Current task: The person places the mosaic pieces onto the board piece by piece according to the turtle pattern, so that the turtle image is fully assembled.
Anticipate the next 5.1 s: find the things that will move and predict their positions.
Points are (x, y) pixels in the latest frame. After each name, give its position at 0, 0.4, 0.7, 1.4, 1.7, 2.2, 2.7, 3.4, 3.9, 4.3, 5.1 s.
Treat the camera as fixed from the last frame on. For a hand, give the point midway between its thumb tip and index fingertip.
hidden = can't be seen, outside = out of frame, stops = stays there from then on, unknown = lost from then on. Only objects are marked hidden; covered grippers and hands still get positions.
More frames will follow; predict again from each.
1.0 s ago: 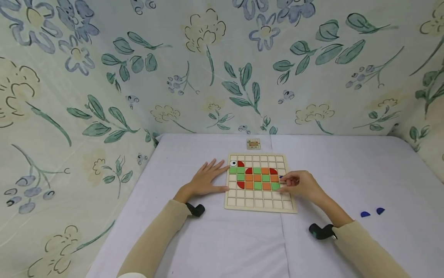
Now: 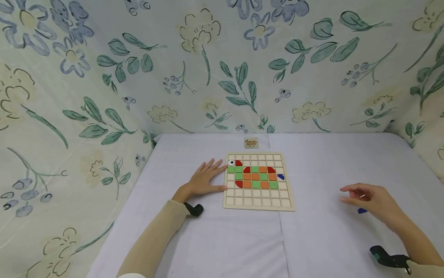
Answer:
blue semicircle mosaic piece: (362, 211) (362, 211) (362, 211) (363, 210) (363, 213) (362, 212) (353, 203) (320, 198) (282, 198) (268, 195) (249, 193)
right hand: (347, 196) (365, 206) (371, 211) (369, 212) (370, 213) (368, 214) (360, 206) (324, 201) (287, 200) (273, 196) (253, 195)

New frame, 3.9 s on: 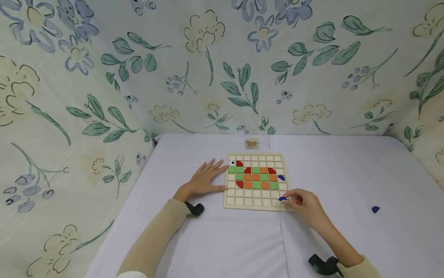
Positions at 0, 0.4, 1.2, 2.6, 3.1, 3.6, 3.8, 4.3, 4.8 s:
blue semicircle mosaic piece: (282, 198) (269, 195) (250, 193) stops
right hand: (288, 201) (273, 197) (253, 195) (253, 195) (273, 189) (313, 188) (330, 190) (367, 197) (380, 206)

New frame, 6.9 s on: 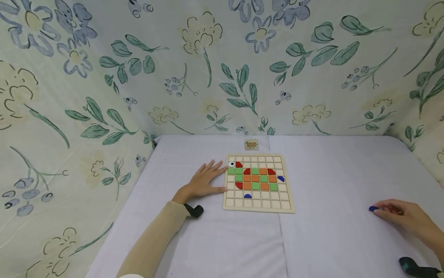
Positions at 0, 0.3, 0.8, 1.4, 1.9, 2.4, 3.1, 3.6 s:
blue semicircle mosaic piece: (373, 208) (368, 204) (343, 197) (301, 196) (276, 193) (267, 195) stops
right hand: (380, 209) (375, 205) (350, 199) (307, 199) (282, 196) (272, 196) stops

